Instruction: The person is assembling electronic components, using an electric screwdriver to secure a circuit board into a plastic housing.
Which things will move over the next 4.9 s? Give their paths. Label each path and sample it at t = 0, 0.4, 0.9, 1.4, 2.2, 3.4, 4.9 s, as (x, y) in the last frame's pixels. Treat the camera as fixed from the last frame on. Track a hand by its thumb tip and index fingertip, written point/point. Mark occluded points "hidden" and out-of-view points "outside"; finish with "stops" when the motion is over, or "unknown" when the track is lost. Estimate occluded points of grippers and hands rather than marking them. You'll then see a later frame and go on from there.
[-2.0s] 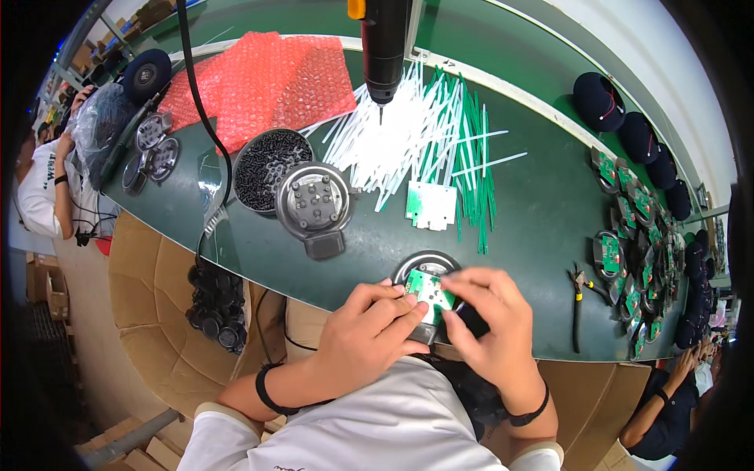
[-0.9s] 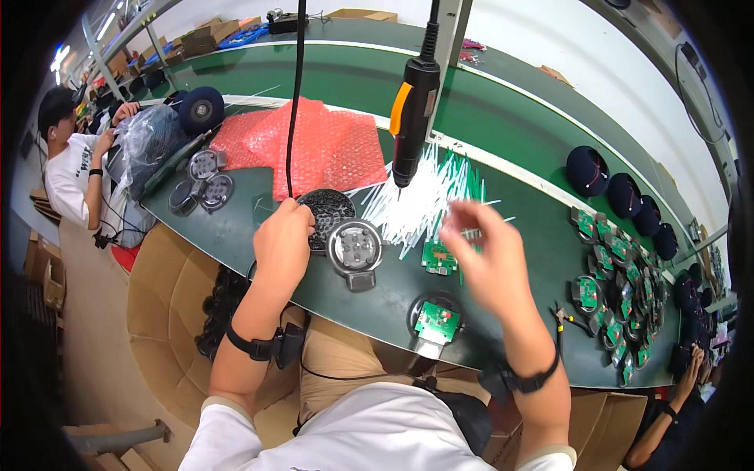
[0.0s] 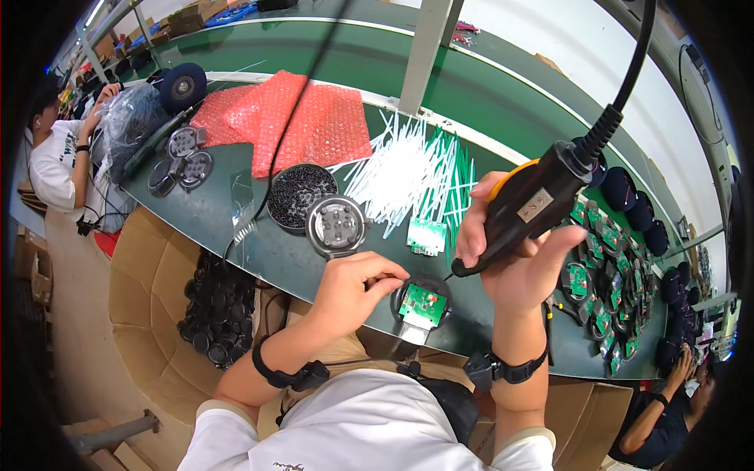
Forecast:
black and orange electric screwdriver: (528, 206) (505, 179) (528, 218) (525, 227) (518, 233) (509, 162) (416, 90)
round dark plastic housing: (422, 306) (422, 306) (422, 306) (421, 308) (421, 310) (421, 307) (464, 330)
green circuit board: (423, 306) (423, 306) (424, 306) (423, 308) (424, 309) (423, 307) (460, 337)
left hand: (394, 281)/(398, 274) (395, 281)/(398, 271) (403, 289)/(408, 277) (403, 292)/(410, 279) (408, 307)/(419, 279) (410, 317)/(417, 282) (426, 348)/(447, 340)
right hand: (593, 231)/(474, 192) (541, 192)/(469, 154) (558, 235)/(460, 196) (544, 253)/(443, 207) (508, 259)/(447, 212) (469, 213)/(489, 167) (488, 331)/(487, 299)

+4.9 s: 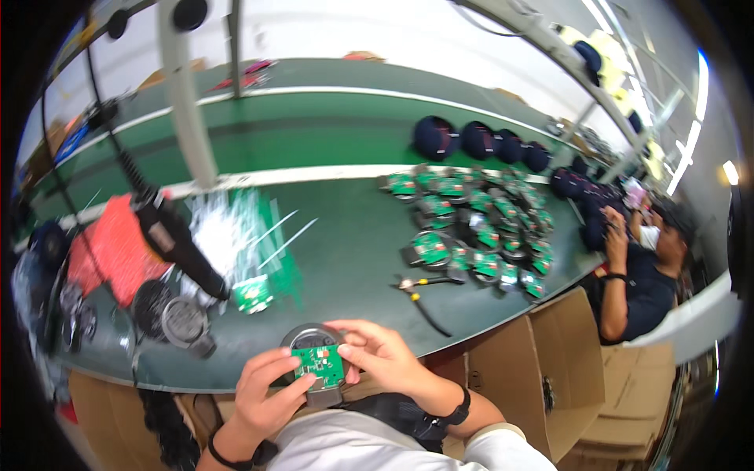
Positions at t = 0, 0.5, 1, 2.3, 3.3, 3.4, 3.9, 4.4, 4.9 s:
round dark plastic housing: (316, 359) (561, 259) hidden hidden hidden hidden hidden hidden hidden
green circuit board: (318, 366) (561, 256) hidden hidden hidden hidden hidden hidden hidden
green circuit board: (252, 294) (252, 294) (252, 294) (270, 294) (284, 336) (284, 338) (280, 343) (281, 353) (284, 340)
round dark plastic housing: (185, 323) (185, 323) (187, 321) (201, 323) stops
round dark plastic housing: (85, 324) (85, 324) (85, 324) (180, 371) (264, 351) (264, 351) (264, 351) (264, 351) (270, 348)
left hand: (304, 386)/(307, 374) (270, 351)/(271, 344) (221, 356)/(198, 339) (196, 406)/(177, 385) (278, 362)/(260, 330) (275, 362)/(259, 332) (260, 355)/(262, 346) (271, 352)/(268, 334) (292, 387)/(256, 340)
right hand: (345, 347)/(332, 319) (581, 255)/(578, 256) (530, 237)/(530, 228) (271, 292)/(269, 273) (293, 338)/(284, 312) (293, 341)/(282, 316) (297, 347)/(283, 333) (283, 338)/(273, 321) (292, 331)/(283, 318)

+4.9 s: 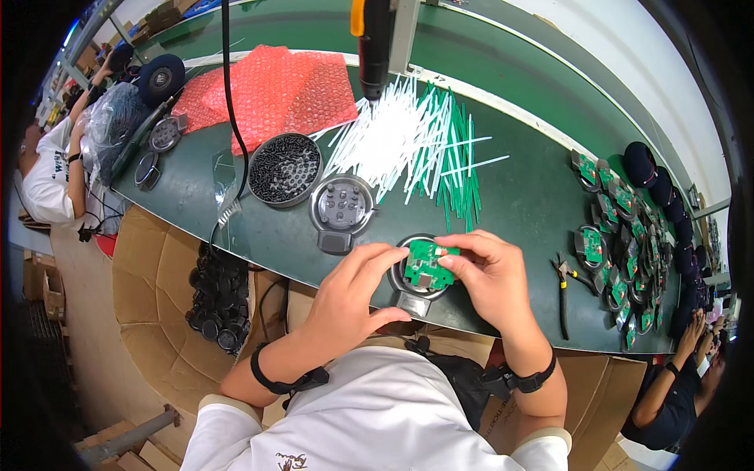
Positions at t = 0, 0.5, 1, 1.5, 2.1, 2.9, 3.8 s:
green circuit board: (429, 265) (426, 267) (429, 265) (431, 265) (427, 275) (423, 285) (423, 289)
round dark plastic housing: (421, 270) (417, 282) (428, 279) (431, 281) (431, 282) (422, 279) (425, 276)
left hand: (409, 320)/(405, 253) (411, 298)/(411, 266) (421, 290)/(420, 263) (423, 295)/(420, 263) (421, 295)/(427, 266) (406, 315)/(420, 289) (414, 337)/(411, 295)
right hand: (443, 260)/(440, 242) (433, 305)/(435, 263) (438, 286)/(438, 262) (441, 289)/(441, 265) (443, 288)/(437, 265) (458, 309)/(434, 286) (436, 290)/(435, 269)

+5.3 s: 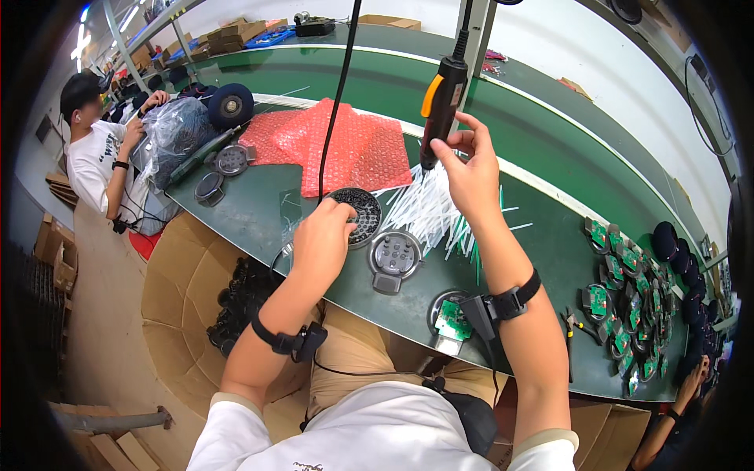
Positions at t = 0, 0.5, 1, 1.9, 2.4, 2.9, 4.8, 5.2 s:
black and orange electric screwdriver: (442, 110) (489, 184) (530, 228) (538, 250) (542, 256) (535, 251) (483, 136) (483, 136)
left hand: (355, 225)/(353, 218) (363, 209)/(363, 206) (434, 307)/(439, 302) (438, 313)/(442, 301) (442, 316)/(448, 298) (441, 321)/(451, 292) (437, 360)/(454, 311) (438, 363)/(462, 314)
right hand: (431, 150)/(458, 114) (447, 206)/(448, 166) (590, 214)/(481, 195) (601, 271)/(483, 236) (586, 283)/(482, 244) (569, 275)/(476, 243) (479, 331)/(486, 300) (483, 342)/(487, 315)

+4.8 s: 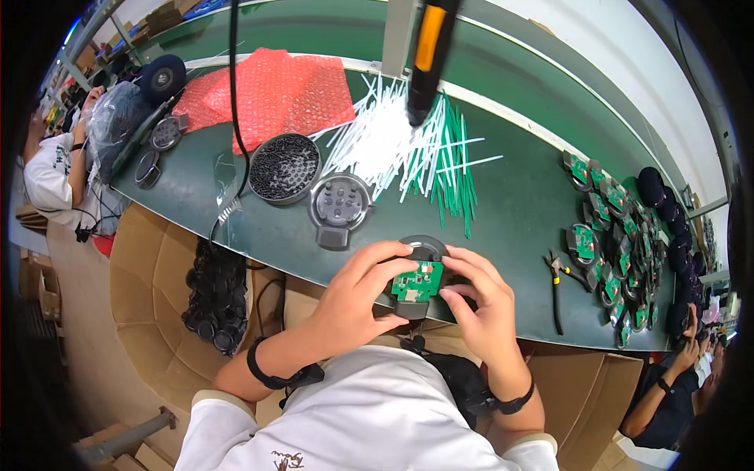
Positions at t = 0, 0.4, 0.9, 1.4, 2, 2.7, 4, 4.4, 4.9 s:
green circuit board: (417, 281) (423, 289) (421, 290) (428, 295) (427, 296) (427, 297) hidden hidden (428, 289)
round dark plastic housing: (418, 272) (425, 277) (423, 280) (425, 308) (425, 317) (426, 321) (416, 314) (417, 314) (425, 311)
left hand: (406, 322)/(416, 266) (405, 329)/(423, 271) (404, 336)/(416, 274) (421, 328)/(426, 293) (427, 334)/(429, 299) (423, 338)/(430, 305) (417, 333)/(421, 294) (418, 334)/(422, 295) (419, 331)/(424, 290)
right hand: (450, 285)/(454, 248) (455, 299)/(457, 268) (442, 314)/(449, 279) (433, 318)/(444, 291) (430, 318)/(438, 299) (435, 318)/(437, 300) (422, 317)/(429, 295) (422, 317)/(427, 297) (433, 309)/(438, 292)

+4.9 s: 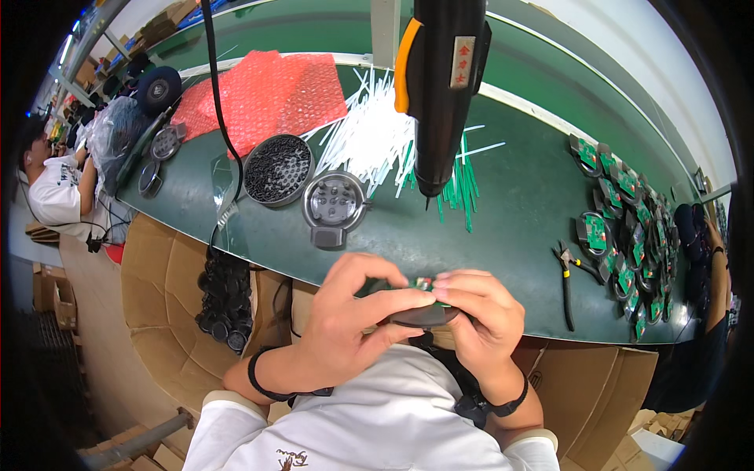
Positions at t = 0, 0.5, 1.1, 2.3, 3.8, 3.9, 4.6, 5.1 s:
green circuit board: (424, 287) (435, 294) (430, 303) (426, 311) (422, 314) (420, 313) (418, 319) (420, 324)
round dark plastic housing: (422, 311) (435, 277) (431, 288) (429, 295) (424, 299) (422, 298) (420, 304) (421, 307)
left hand: (415, 332)/(419, 289) (426, 349)/(421, 279) (428, 359)/(421, 264) (428, 369)/(412, 268) (421, 370)/(407, 269) (421, 371)/(404, 265) (425, 375)/(409, 272) (424, 376)/(413, 276)
right hand: (432, 309)/(435, 290) (444, 309)/(445, 310) (437, 317)/(443, 318) (435, 323)/(439, 327) (449, 307)/(465, 285) (451, 306)/(465, 286) (456, 305)/(459, 291) (455, 308)/(461, 293)

